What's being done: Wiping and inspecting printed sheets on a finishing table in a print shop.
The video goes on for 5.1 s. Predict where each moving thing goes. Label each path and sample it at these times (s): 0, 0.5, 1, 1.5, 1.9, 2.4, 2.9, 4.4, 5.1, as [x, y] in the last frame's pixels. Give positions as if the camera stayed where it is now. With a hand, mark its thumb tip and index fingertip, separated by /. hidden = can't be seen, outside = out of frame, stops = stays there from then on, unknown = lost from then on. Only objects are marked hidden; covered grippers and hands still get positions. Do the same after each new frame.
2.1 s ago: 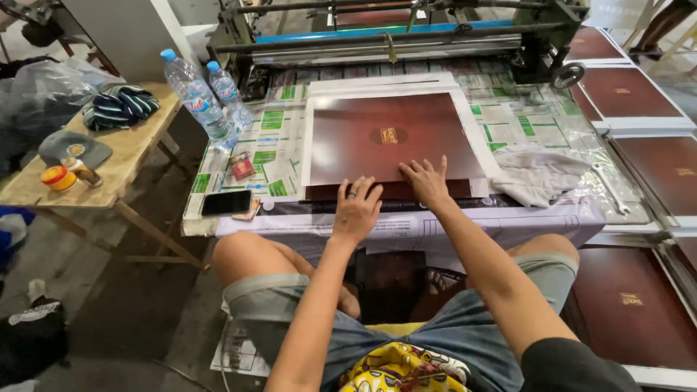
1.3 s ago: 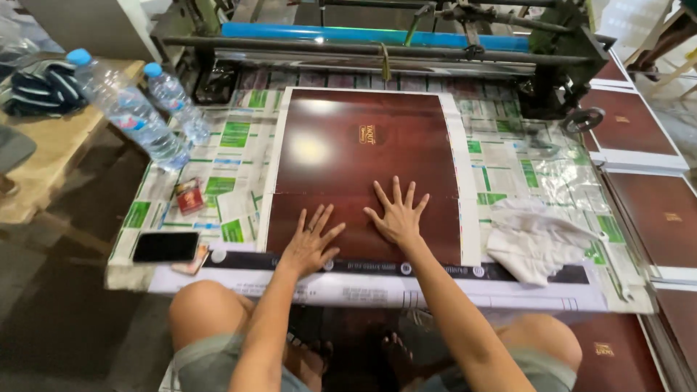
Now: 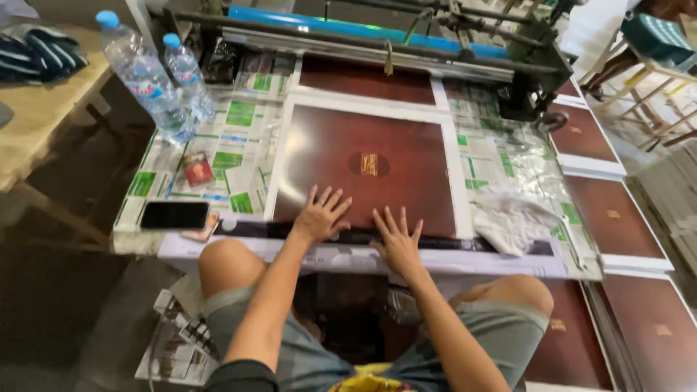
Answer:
maroon printed sheet: [368, 164] [364, 164] [375, 143] [370, 121] [368, 97] [363, 82] [369, 78] hidden hidden
maroon printed sheet: hidden hidden hidden [370, 180] [370, 180] [370, 180] [370, 180] [376, 105] [363, 76]
left hand: [350, 226]/[350, 199] [339, 214]/[344, 196] [333, 210]/[316, 179] [347, 215]/[337, 185] [357, 227]/[347, 196] [356, 228]/[347, 198] [354, 227]/[348, 198] [341, 219]/[341, 186] [341, 221]/[337, 190]
right hand: [371, 249]/[375, 215] [378, 212]/[371, 200] [368, 211]/[376, 185] [359, 191]/[371, 163] [365, 161]/[374, 140] [363, 144]/[371, 123] [359, 183]/[371, 154] [368, 180]/[376, 154] [367, 143]/[373, 119]

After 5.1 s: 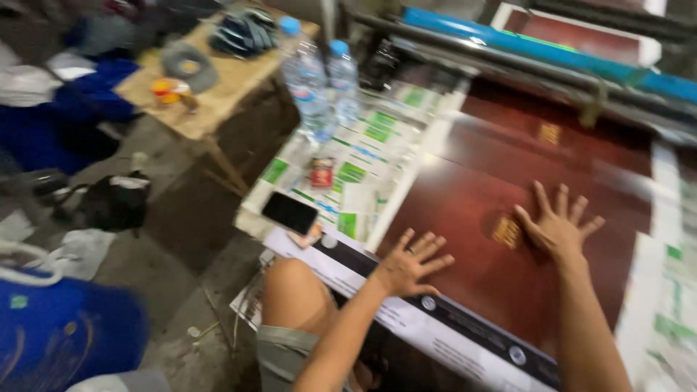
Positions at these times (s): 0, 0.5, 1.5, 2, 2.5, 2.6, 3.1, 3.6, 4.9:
maroon printed sheet: [549, 135] [565, 137] hidden hidden hidden hidden hidden hidden hidden
maroon printed sheet: [506, 232] [506, 232] [532, 215] [546, 168] [552, 142] [553, 136] [557, 129] [557, 129] hidden
maroon printed sheet: hidden hidden hidden [511, 240] [511, 240] [511, 240] [511, 240] [517, 239] [545, 150]
left hand: [437, 292]/[448, 255] [437, 289]/[449, 255] [435, 287]/[445, 260] [435, 289]/[443, 260] [436, 291]/[444, 262] [436, 291]/[444, 261] [437, 286]/[444, 259] [439, 292]/[444, 277] [435, 287]/[439, 254]
right hand: [515, 210]/[539, 183] [463, 289]/[492, 255] [461, 282]/[487, 256] [491, 239]/[516, 211] [503, 215]/[526, 188] [504, 209]/[527, 183] [474, 255]/[505, 224] [505, 284]/[502, 265] [508, 220]/[535, 195]

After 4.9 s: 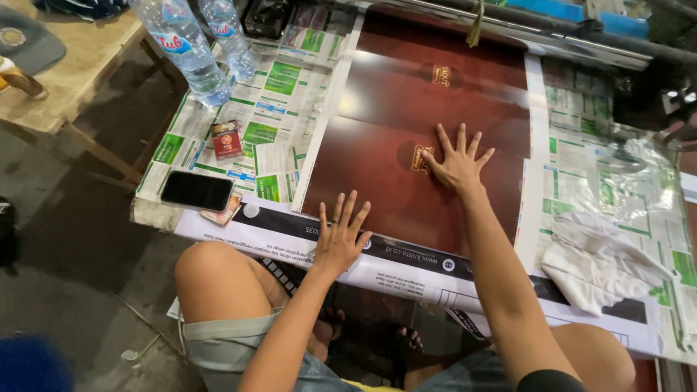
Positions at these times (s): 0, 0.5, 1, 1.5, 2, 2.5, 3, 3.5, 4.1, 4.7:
maroon printed sheet: [441, 76] [446, 55] [450, 63] [450, 63] hidden hidden hidden hidden hidden hidden
maroon printed sheet: [420, 174] [420, 174] [420, 174] [427, 153] [426, 138] [442, 85] [441, 55] [447, 62] [447, 62] hidden
maroon printed sheet: hidden hidden hidden hidden hidden [424, 163] [424, 163] [424, 163] [434, 166] [444, 169]
left hand: [370, 234]/[367, 202] [370, 232]/[367, 202] [370, 230]/[367, 201] [370, 243]/[369, 220] [370, 234]/[366, 210] [365, 221]/[370, 196] [362, 223]/[366, 198] [368, 222]/[373, 197] [371, 220]/[374, 196] [275, 173]/[244, 138]
right hand: [422, 154]/[440, 125] [423, 132]/[443, 104] [395, 239]/[416, 196] [424, 214]/[424, 200] [396, 229]/[416, 197] [416, 168]/[438, 137] [418, 134]/[441, 105] [384, 229]/[399, 185] [416, 198]/[410, 182] [427, 195]/[420, 181]

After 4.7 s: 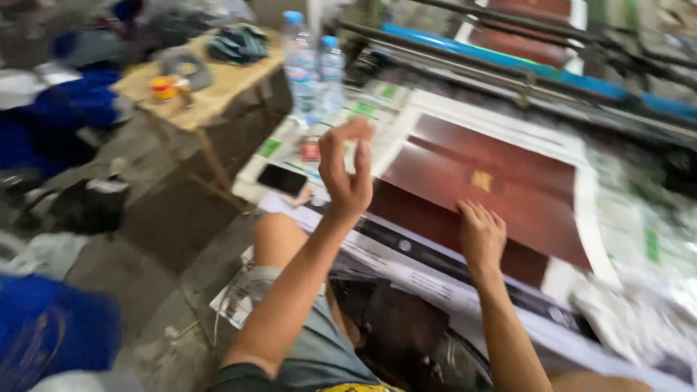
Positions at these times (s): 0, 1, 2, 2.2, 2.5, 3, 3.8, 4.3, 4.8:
maroon printed sheet: [481, 182] [500, 130] [500, 101] [500, 101] [500, 101] hidden hidden hidden hidden
maroon printed sheet: hidden [473, 186] [473, 186] [473, 186] [478, 167] [481, 167] [490, 129] [491, 117] [488, 104]
left hand: [357, 144]/[343, 119] [406, 239]/[416, 221] [409, 235]/[415, 215] [410, 231]/[414, 212] [403, 221]/[404, 205] [389, 233]/[394, 211] [390, 232]/[394, 211] [387, 230]/[392, 207] [385, 230]/[389, 209]
right hand: [466, 215]/[461, 203] [477, 198]/[493, 176] [438, 245]/[460, 212] [449, 250]/[449, 221] [488, 215]/[483, 200] [440, 245]/[459, 219] [452, 194]/[470, 171] [453, 179]/[469, 158] [428, 215]/[448, 186]

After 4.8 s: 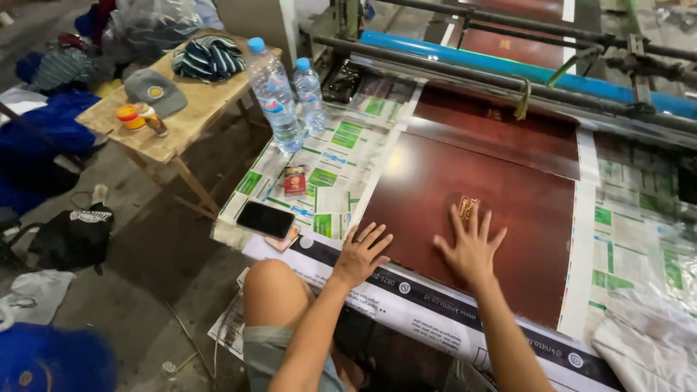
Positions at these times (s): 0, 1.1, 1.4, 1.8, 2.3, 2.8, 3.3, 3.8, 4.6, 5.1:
white wiping cloth: [648, 343] [648, 343] [648, 343] [648, 343] [648, 343] [648, 343] [663, 346] [409, 195] [400, 183] [442, 235]
maroon printed sheet: [467, 208] [478, 187] [486, 160] [492, 140] [492, 133] [498, 126] [498, 126] hidden hidden hidden
left hand: [388, 259]/[390, 235] [394, 265]/[398, 241] [393, 265]/[398, 243] [393, 266]/[397, 245] [392, 269]/[397, 248] [392, 262]/[397, 241] [394, 258]/[404, 239] [393, 261]/[401, 245] [394, 258]/[406, 239] [395, 258]/[396, 232]
right hand: [433, 239]/[453, 207] [439, 266]/[462, 238] [447, 233]/[471, 206] [457, 208]/[479, 184] [459, 197]/[481, 173] [468, 251]/[481, 222] [687, 341]/outside [389, 198]/[402, 176] [377, 190]/[381, 170] [456, 236]/[465, 217]

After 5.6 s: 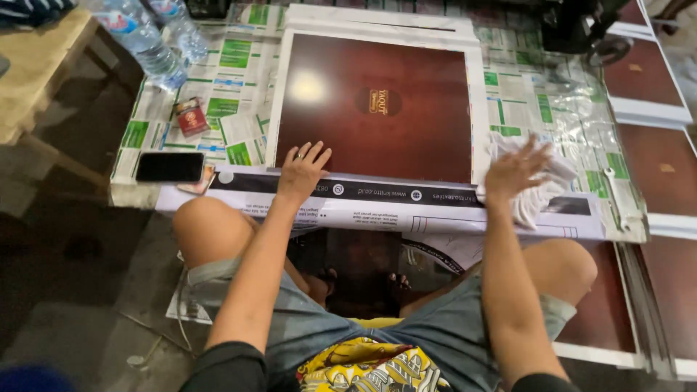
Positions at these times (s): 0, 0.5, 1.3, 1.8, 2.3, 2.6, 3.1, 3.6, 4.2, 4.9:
maroon printed sheet: [378, 102] [385, 88] [382, 25] outside outside outside hidden hidden hidden hidden
maroon printed sheet: hidden hidden [379, 87] [379, 87] [379, 87] [382, 77] [386, 67] [385, 28] outside [382, 9]
maroon printed sheet: hidden hidden hidden hidden hidden hidden hidden [378, 78] [378, 78] [380, 94]
left hand: [325, 170]/[326, 145] [345, 172]/[349, 159] [341, 173]/[335, 144] [341, 171]/[335, 143] [341, 167]/[335, 144] [345, 174]/[346, 159] [342, 179]/[342, 156] [344, 173]/[346, 155] [341, 171]/[343, 153] [341, 185]/[354, 172]
right hand: [506, 150]/[532, 138] [414, 143]/[405, 128] [380, 109]/[391, 79] [380, 80]/[392, 51] [382, 173]/[378, 140] [396, 142]/[391, 126] [378, 170]/[388, 136] [380, 123]/[391, 88] [378, 89]/[389, 58] [399, 164]/[372, 144]

